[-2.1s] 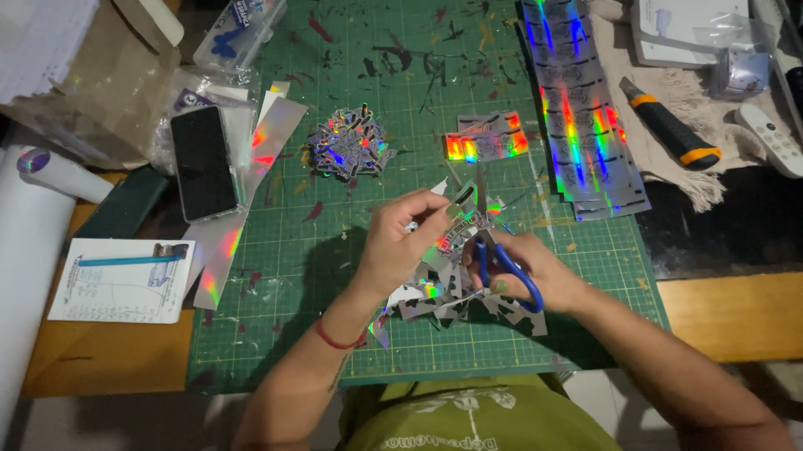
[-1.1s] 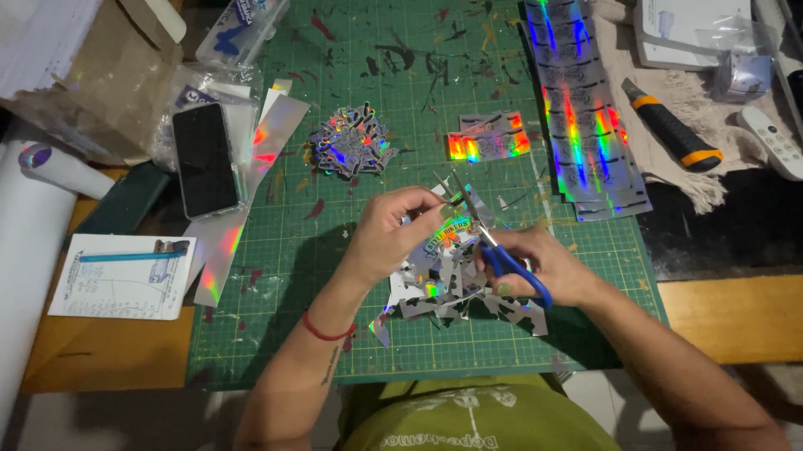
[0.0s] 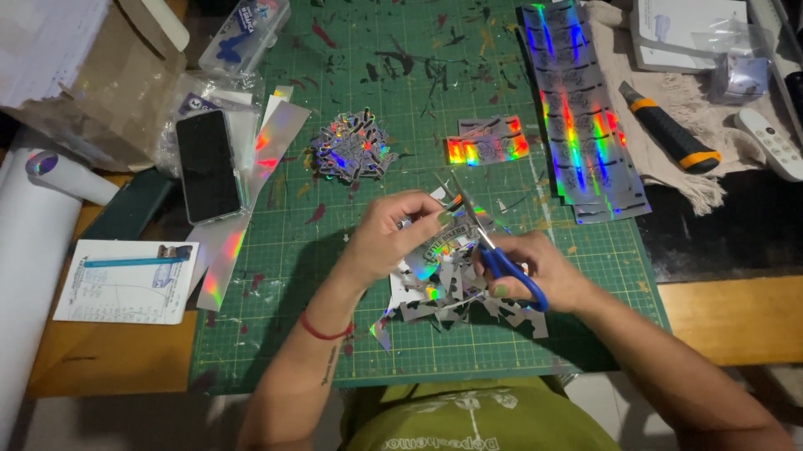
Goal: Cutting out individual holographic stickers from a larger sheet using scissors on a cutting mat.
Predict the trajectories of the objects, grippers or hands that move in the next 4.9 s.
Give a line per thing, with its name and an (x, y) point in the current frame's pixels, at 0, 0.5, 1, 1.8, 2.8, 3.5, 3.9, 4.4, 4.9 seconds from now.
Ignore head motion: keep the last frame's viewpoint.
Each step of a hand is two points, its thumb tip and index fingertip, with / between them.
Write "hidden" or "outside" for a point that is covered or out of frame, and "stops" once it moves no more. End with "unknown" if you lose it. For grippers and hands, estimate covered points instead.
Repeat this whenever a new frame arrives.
blue-handled scissors: (488, 246) (491, 248) (488, 246) (483, 251) (498, 251) (496, 244) (495, 242) (503, 233) (503, 230)
holographic sticker piece: (444, 238) (468, 233) (455, 234) (446, 253) (488, 247) (469, 237) (453, 226) (448, 205) (434, 185)
left hand: (445, 219)/(443, 228) (463, 220)/(461, 232) (446, 221)/(448, 232) (446, 236)/(443, 244) (474, 234)/(462, 248) (456, 221)/(457, 230) (443, 212)/(447, 218) (436, 206)/(435, 189) (435, 194)/(450, 220)
right hand: (489, 290)/(483, 280) (484, 289)/(471, 281) (486, 293)/(477, 281) (482, 298)/(473, 287) (478, 295)/(475, 284) (481, 288)/(482, 283) (486, 286)/(481, 271) (490, 276)/(488, 268) (483, 270)/(485, 263)

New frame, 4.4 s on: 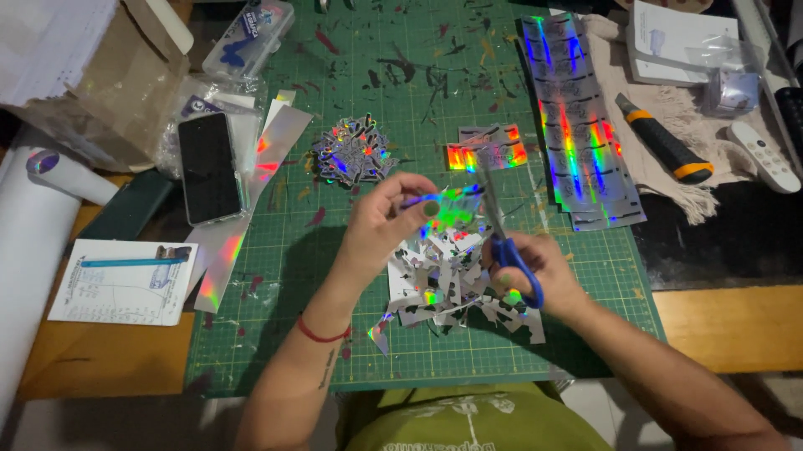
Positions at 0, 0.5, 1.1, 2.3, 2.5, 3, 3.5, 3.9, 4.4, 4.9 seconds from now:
blue-handled scissors: (502, 238) (502, 236) (497, 238) (483, 248) stops
holographic sticker piece: (449, 209) (436, 190) (437, 196) (418, 175) (419, 176) (441, 190) (437, 187) (450, 198) (447, 195) (443, 194)
left hand: (437, 211)/(436, 194) (436, 199)/(451, 224) (438, 208)/(445, 236) (418, 188)/(420, 212) (417, 189)/(420, 211) (441, 205)/(438, 226) (438, 203)/(435, 227) (450, 211)/(445, 227) (445, 209)/(444, 224) (442, 206)/(437, 223)
right hand: (489, 281)/(487, 273) (483, 275)/(484, 267) (482, 280)/(478, 265) (471, 287)/(481, 284) (469, 287)/(481, 286) (474, 293)/(465, 275) (475, 291)/(475, 278) (479, 291)/(466, 274) (479, 294)/(474, 278) (480, 292)/(478, 282)

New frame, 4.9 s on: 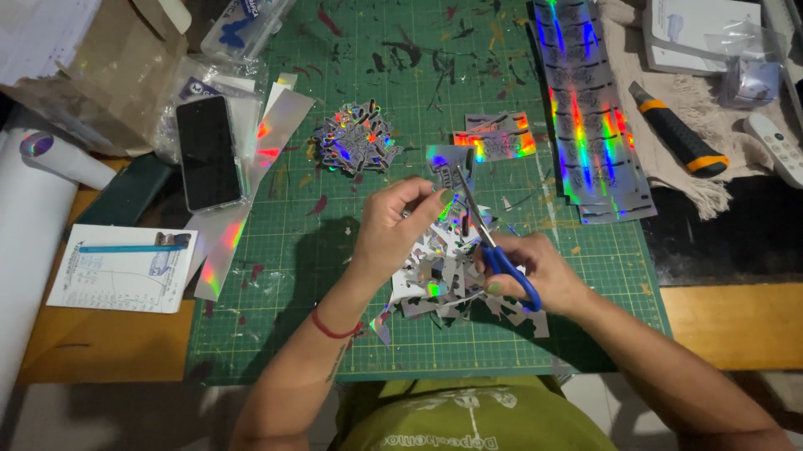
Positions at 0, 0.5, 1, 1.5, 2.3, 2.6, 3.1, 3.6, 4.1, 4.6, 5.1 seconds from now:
holographic sticker piece: (449, 184) (458, 190) (463, 193) (456, 191) (457, 183) (469, 174) (477, 175) (482, 181) (480, 203) (484, 207) (491, 197)
left hand: (448, 197)/(442, 214) (458, 205)/(455, 223) (464, 209)/(459, 229) (455, 201)/(455, 215) (449, 194)/(447, 208) (461, 206)/(462, 215) (448, 201)/(441, 225) (449, 198)/(440, 220) (447, 193)/(442, 207) (455, 200)/(446, 212) (462, 206)/(452, 223)

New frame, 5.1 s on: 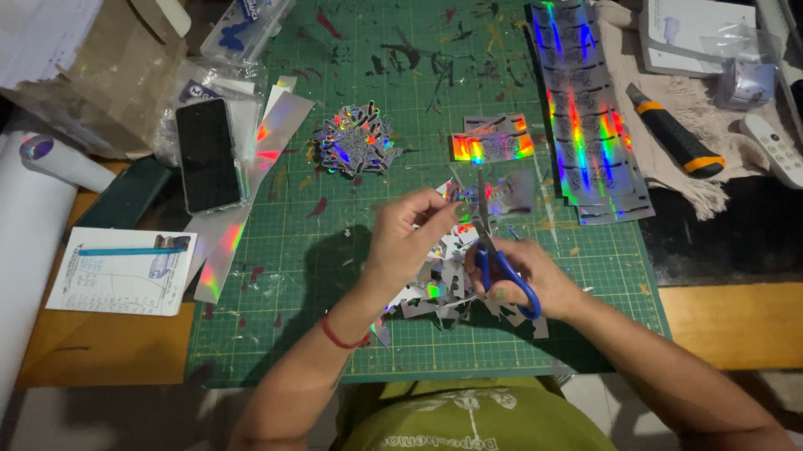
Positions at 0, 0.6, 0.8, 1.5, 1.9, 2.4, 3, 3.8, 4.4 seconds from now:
blue-handled scissors: (487, 247) (493, 245) (497, 244) (489, 242) (495, 243) (494, 244) (500, 241) (500, 245) (500, 238)
holographic sticker piece: (491, 198) (494, 194) (495, 193) (461, 199) (475, 213) (475, 216) (481, 210) (493, 212) (487, 209)
left hand: (462, 207)/(452, 224) (470, 216)/(459, 239) (474, 219)/(462, 242) (460, 203)/(457, 211) (470, 225)/(455, 241) (462, 231)/(454, 241) (454, 212)/(455, 214) (475, 224)/(472, 236) (463, 213)/(466, 221)
right hand: (485, 293)/(468, 277) (490, 293)/(471, 273) (485, 292)/(469, 273) (487, 285)/(493, 275) (492, 284)/(484, 280) (490, 290)/(487, 281) (490, 288)/(495, 279) (493, 285)/(482, 281) (492, 278)/(488, 271)

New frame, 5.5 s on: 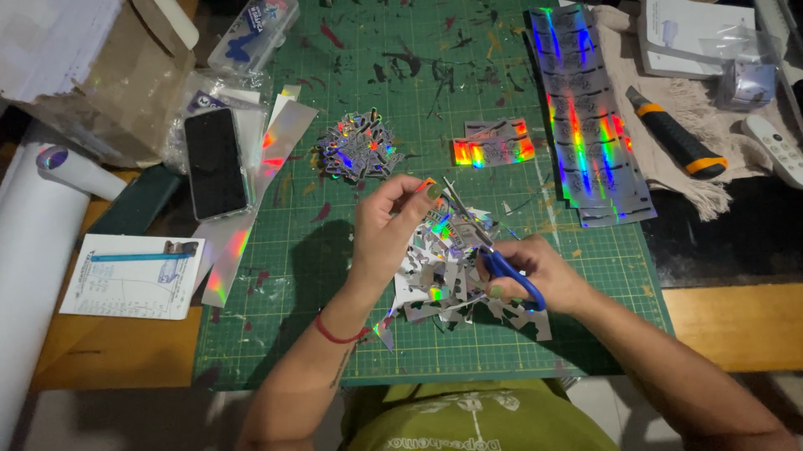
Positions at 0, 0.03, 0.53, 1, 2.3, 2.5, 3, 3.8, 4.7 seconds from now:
holographic sticker piece: (449, 215) (449, 216) (455, 210) (462, 217) (457, 221) (465, 224) (473, 225) (455, 223) (459, 230)
left hand: (439, 190)/(438, 201) (439, 190)/(439, 202) (444, 204)/(441, 225) (456, 208)/(443, 235) (454, 210)/(451, 232) (461, 212)/(452, 236) (465, 214)/(451, 240) (447, 217)/(443, 230) (458, 226)/(451, 239)

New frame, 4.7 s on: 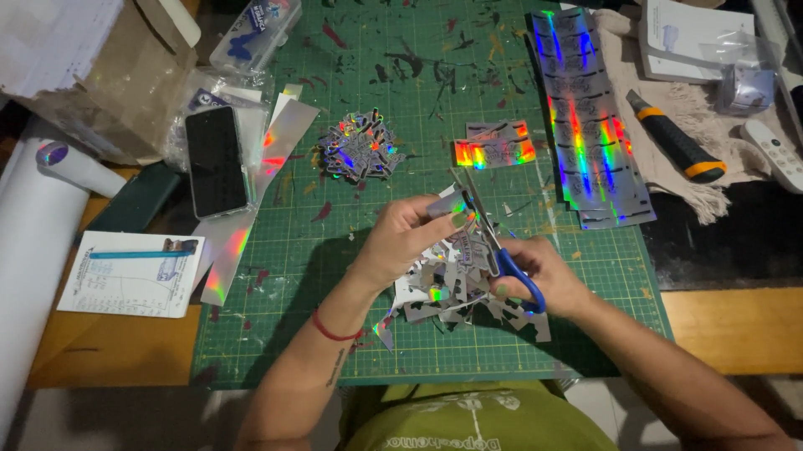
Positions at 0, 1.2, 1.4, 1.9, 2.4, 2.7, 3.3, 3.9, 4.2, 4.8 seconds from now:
blue-handled scissors: (499, 249) (499, 243) (499, 243) (499, 243) (496, 244) (494, 245) (505, 231) (497, 241) stops
holographic sticker piece: (462, 229) (456, 223) (460, 230) (459, 230) (444, 213) (436, 207) (451, 193) (441, 194) (440, 197) (429, 181)
left hand: (460, 226)/(453, 238) (459, 207)/(463, 212) (457, 221)/(459, 231) (460, 224)/(456, 239) (444, 212)/(444, 215) (438, 200)/(438, 193) (474, 246)/(465, 226) (460, 212)/(462, 227) (457, 210)/(461, 227) (445, 203)/(448, 218)
right hand: (492, 288)/(493, 283) (487, 282)/(494, 278) (482, 283)/(486, 274) (487, 282)/(488, 272) (487, 286)/(489, 276) (484, 282)/(488, 276) (489, 266)/(492, 264) (481, 282)/(478, 267) (480, 281)/(480, 265) (481, 284)/(486, 275)

